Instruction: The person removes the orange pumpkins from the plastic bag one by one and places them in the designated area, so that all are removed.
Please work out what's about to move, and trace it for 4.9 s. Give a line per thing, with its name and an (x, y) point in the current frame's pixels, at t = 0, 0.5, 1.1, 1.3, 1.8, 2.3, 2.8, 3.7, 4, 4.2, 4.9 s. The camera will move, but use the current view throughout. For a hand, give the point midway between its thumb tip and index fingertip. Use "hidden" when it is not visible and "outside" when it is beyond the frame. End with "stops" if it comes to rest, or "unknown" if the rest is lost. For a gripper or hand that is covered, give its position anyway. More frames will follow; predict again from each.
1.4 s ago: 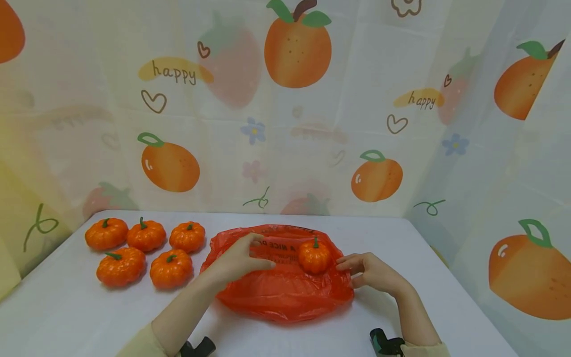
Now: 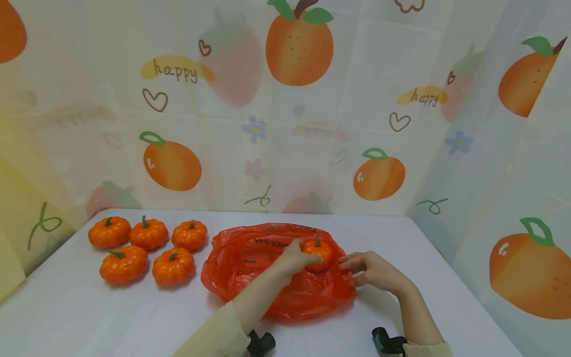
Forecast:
small orange pumpkin: (317, 255) (317, 254) (317, 254) (316, 254) (316, 255) (316, 256) (316, 257) (316, 258) (314, 255) (309, 251) (285, 231)
left hand: (308, 250) (306, 248) (307, 249) (306, 250) (304, 251) (305, 251) (304, 252) (303, 254) (300, 250) (295, 247) (271, 229)

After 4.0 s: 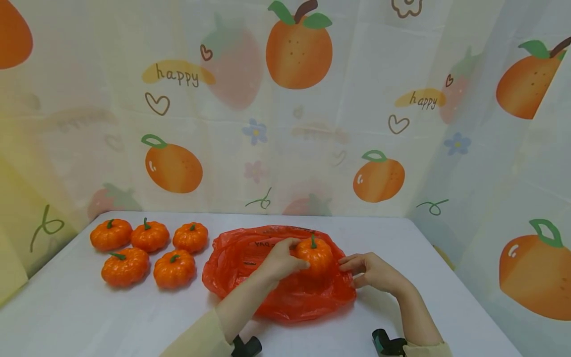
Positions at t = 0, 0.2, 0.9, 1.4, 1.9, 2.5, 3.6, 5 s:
small orange pumpkin: (314, 257) (309, 253) (285, 233) (263, 225) (245, 221) (215, 218) (155, 216) hidden
left hand: (300, 252) (296, 249) (272, 230) (250, 223) (231, 221) (201, 218) (138, 217) unknown

